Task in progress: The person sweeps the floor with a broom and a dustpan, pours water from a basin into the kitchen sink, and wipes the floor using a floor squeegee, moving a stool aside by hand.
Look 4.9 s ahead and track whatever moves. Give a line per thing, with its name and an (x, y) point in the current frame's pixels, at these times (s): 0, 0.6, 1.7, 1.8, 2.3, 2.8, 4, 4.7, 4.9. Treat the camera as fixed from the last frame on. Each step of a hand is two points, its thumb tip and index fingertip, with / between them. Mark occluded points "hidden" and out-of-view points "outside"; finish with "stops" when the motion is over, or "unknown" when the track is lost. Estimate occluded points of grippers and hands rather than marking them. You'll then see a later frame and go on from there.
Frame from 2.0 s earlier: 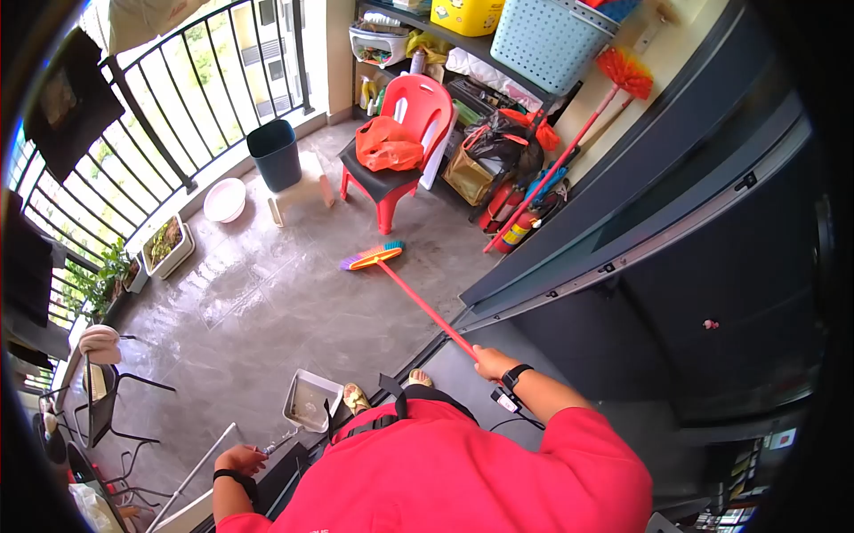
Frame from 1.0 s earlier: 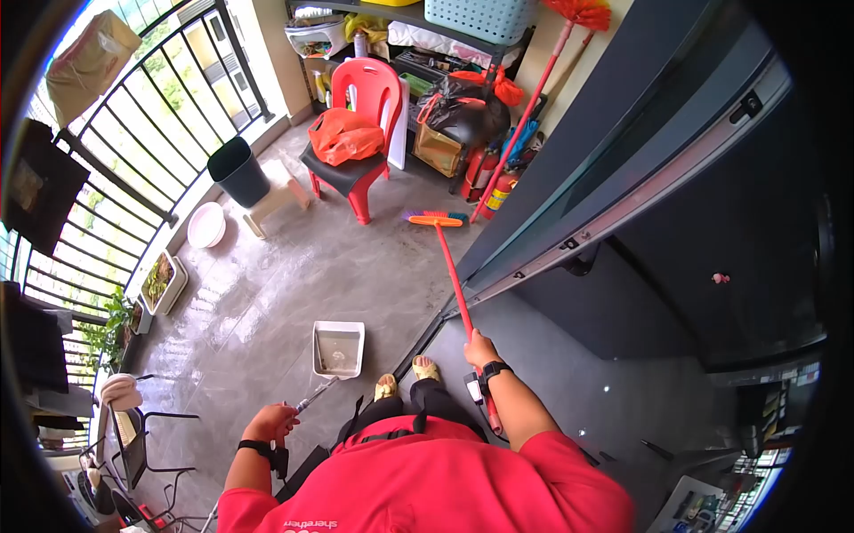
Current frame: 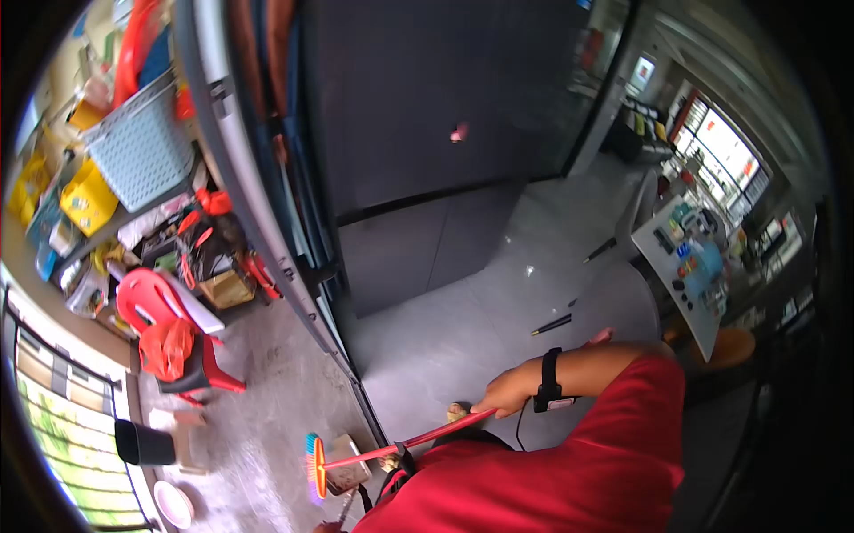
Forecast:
red-handled broom with orange head and multicolored bristles: (407, 444) (615, 311) (637, 211) (636, 204) (621, 199) (567, 204) (618, 224) (584, 230) (582, 220)
long-handled metal dustpan: (347, 469) (453, 395) (549, 239) (552, 235) (563, 202) (575, 211) (564, 205) stops
left hand: (342, 508)/(349, 514) (415, 418)/(414, 425) (519, 248)/(516, 252) (524, 241)/(521, 244) (550, 209)/(545, 212) (553, 204)/(551, 209) (556, 211)/(553, 214) (562, 202)/(560, 207) (560, 203)/(558, 209)
right hand: (498, 420)/(478, 415) (640, 311)/(641, 308) (684, 228)/(681, 223) (681, 221)/(679, 215) (654, 215)/(653, 213) (579, 219)/(578, 221) (635, 240)/(637, 242) (616, 247)/(612, 254) (615, 238)/(611, 243)

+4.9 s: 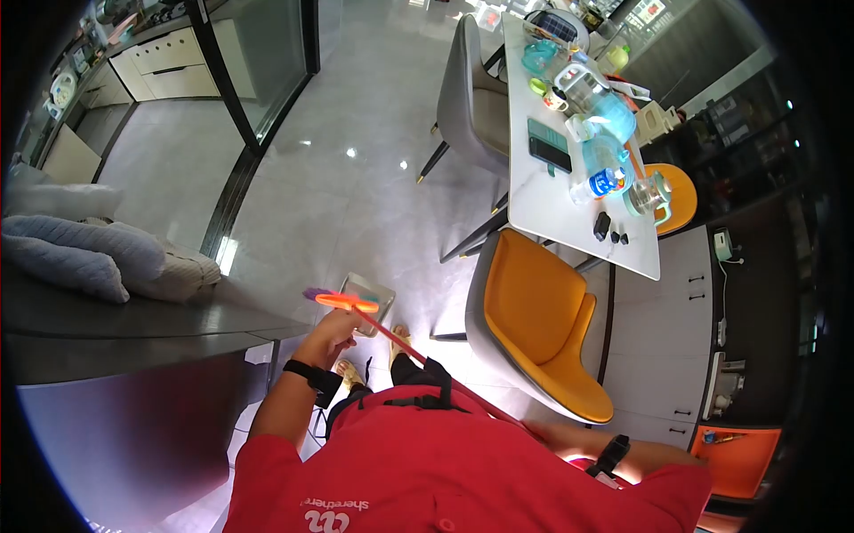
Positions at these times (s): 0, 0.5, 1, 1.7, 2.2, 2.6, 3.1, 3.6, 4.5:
red-handled broom with orange head and multicolored bristles: (430, 364) (445, 343) (490, 252) (457, 117) (437, 42) (425, 7) outside outside outside
long-handled metal dustpan: (370, 297) (372, 302) (377, 270) (319, 156) (348, 83) (344, 56) (366, 15) outside outside
left hand: (360, 321)/(363, 327) (356, 321)/(356, 325) (318, 267)/(320, 269) (270, 144)/(271, 148) (318, 32)/(323, 40) (316, 20)/(312, 29) outside outside outside
right hand: (524, 446)/(516, 435) (525, 413)/(528, 419) (535, 325)/(522, 321) (471, 146)/(474, 159) (444, 56)/(446, 64) (437, 18)/(439, 22) outside outside outside

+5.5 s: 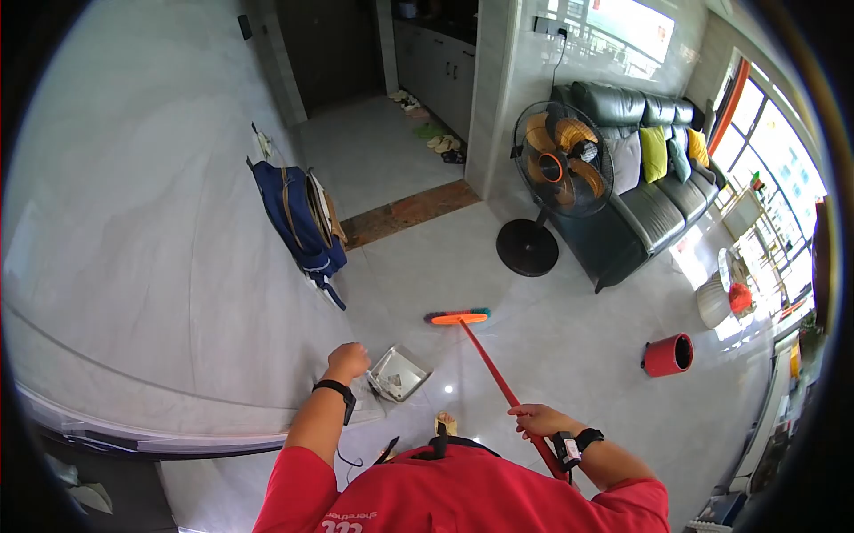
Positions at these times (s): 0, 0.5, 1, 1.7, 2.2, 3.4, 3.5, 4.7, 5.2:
red-handled broom with orange head and multicolored bristles: (499, 380) (481, 402) (472, 394) (351, 339) (334, 338) hidden hidden hidden hidden
left hand: (366, 359)/(361, 356) (452, 409)/(465, 392) (495, 428)/(504, 416) (314, 316)/(313, 314) (340, 348)/(310, 341) outside outside outside unknown
right hand: (520, 419)/(511, 415) (502, 448)/(497, 439) (526, 459)/(507, 443) (462, 451)/(454, 442) (442, 440)/(432, 430) outside outside unknown

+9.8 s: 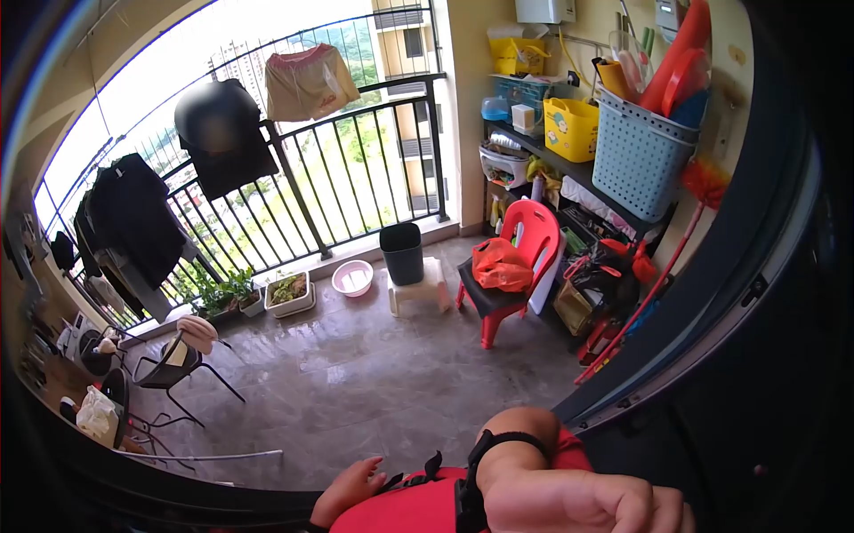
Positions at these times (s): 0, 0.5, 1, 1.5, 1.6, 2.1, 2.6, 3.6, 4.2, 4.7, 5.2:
left hand: (384, 476)/(379, 460) (374, 481)/(369, 465) (379, 477)/(375, 460) (379, 477)/(373, 460) (380, 478)/(373, 461) (382, 479)/(377, 463) (379, 483)/(372, 468) (377, 485)/(369, 469) (354, 479)/(347, 467) (321, 473)/(316, 460) (300, 423)/(296, 415)

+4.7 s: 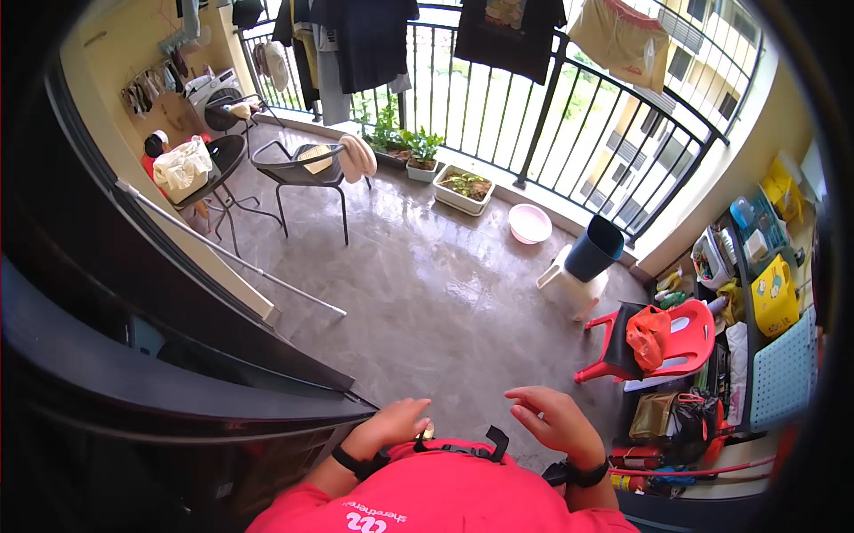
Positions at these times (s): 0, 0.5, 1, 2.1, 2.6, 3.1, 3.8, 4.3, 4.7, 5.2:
pale pink plastic basin: (530, 224) (530, 224) (530, 224) (530, 224) (530, 224) (529, 225) (548, 201) (559, 182) (551, 208) (527, 295)
left hand: (428, 424)/(428, 404) (448, 360)/(444, 345) (504, 268)/(500, 258) (530, 168)/(528, 171) (534, 185)/(531, 189) (514, 208)/(509, 210) (531, 181)/(533, 188) (562, 156)/(556, 168) (555, 174)/(561, 186) (580, 271)/(565, 283)
right hand: (519, 411)/(515, 397) (537, 337)/(530, 323) (574, 238)/(568, 232) (551, 183)/(548, 188) (560, 212)/(556, 213) (544, 243)/(540, 246) (563, 220)/(559, 221) (569, 200)/(564, 204) (549, 234)/(543, 239) (494, 320)/(488, 321)

